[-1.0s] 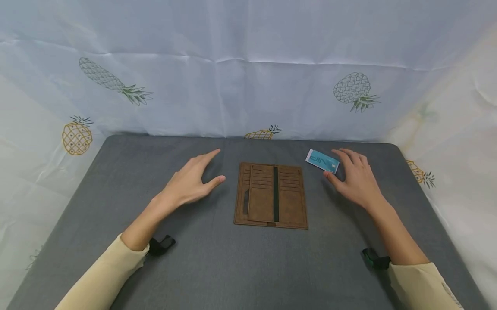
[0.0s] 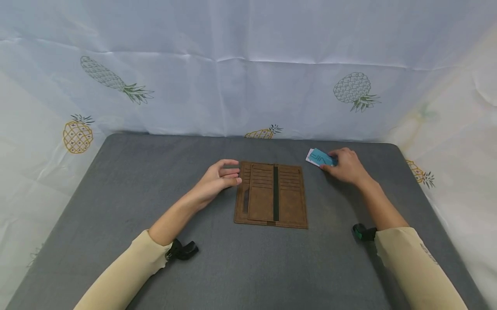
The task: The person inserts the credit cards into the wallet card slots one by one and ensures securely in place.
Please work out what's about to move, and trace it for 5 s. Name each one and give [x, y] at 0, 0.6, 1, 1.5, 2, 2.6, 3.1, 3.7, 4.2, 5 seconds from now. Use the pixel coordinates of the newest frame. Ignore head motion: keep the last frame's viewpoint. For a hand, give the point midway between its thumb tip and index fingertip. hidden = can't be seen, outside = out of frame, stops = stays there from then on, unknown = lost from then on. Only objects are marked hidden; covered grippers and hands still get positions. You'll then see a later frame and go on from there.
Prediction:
blue card: [324, 159] [325, 155] [319, 157] [312, 159] [305, 163] [300, 167] [292, 171] [292, 176] [292, 179] [290, 187]
right hand: [328, 160] [333, 151] [327, 147] [319, 150] [313, 155] [310, 159] [302, 165] [302, 171] [301, 174] [299, 188]

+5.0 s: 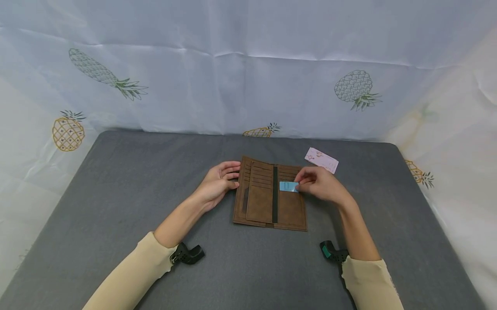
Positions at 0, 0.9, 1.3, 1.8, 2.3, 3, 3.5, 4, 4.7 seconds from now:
right hand: [298, 188] [301, 185] [317, 169] [330, 161] [324, 159] [326, 158] [327, 158] [328, 156] [330, 151]

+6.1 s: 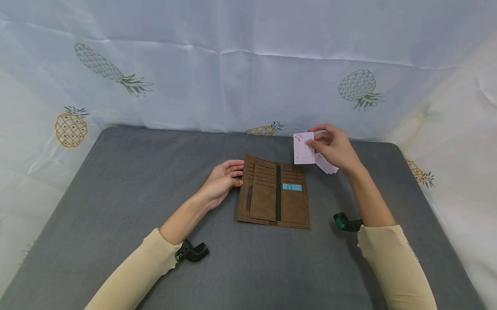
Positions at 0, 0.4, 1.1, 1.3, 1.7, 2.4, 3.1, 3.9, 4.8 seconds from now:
pink floral card: [304, 148] [290, 151] [269, 162] [267, 165] [269, 168] [267, 173] [265, 179] stops
right hand: [310, 137] [297, 141] [279, 154] [277, 157] [277, 160] [274, 167] [270, 180] [270, 185] [280, 171]

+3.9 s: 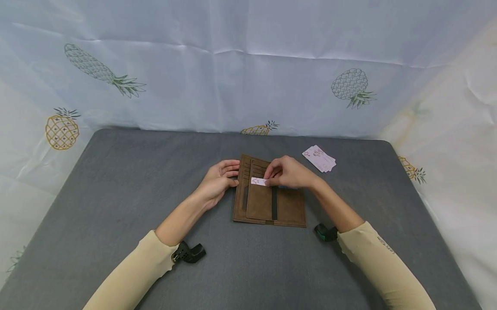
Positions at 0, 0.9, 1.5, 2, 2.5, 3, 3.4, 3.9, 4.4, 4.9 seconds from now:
pink floral card: [319, 158] [319, 158] [319, 158] [319, 158] [318, 157] [317, 155] [317, 158] [318, 157] [309, 155] [298, 158]
right hand: [266, 184] [275, 170] [299, 153] [312, 150] [316, 154] [317, 154] [316, 154] [320, 150] [315, 144] [303, 147]

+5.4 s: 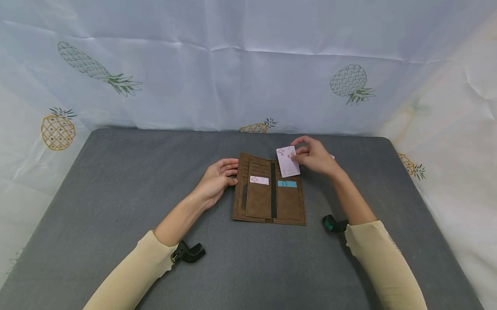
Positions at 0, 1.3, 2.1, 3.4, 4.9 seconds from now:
pink floral card: [288, 162] [287, 168] [287, 176] stops
right hand: [293, 151] [294, 163] [294, 176] [312, 153] [318, 150]

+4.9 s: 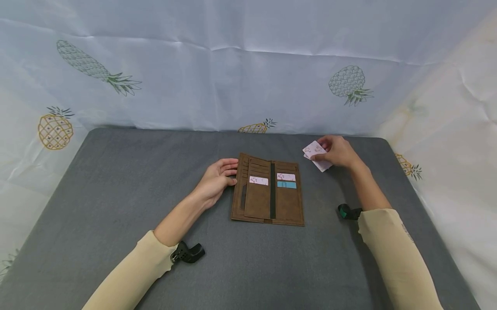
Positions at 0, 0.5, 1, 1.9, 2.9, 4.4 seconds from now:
pink floral card: [318, 156] [321, 156] [323, 154] [306, 147] [264, 154] [260, 164]
right hand: [317, 150] [322, 149] [327, 143] [313, 136] [271, 143] [265, 157]

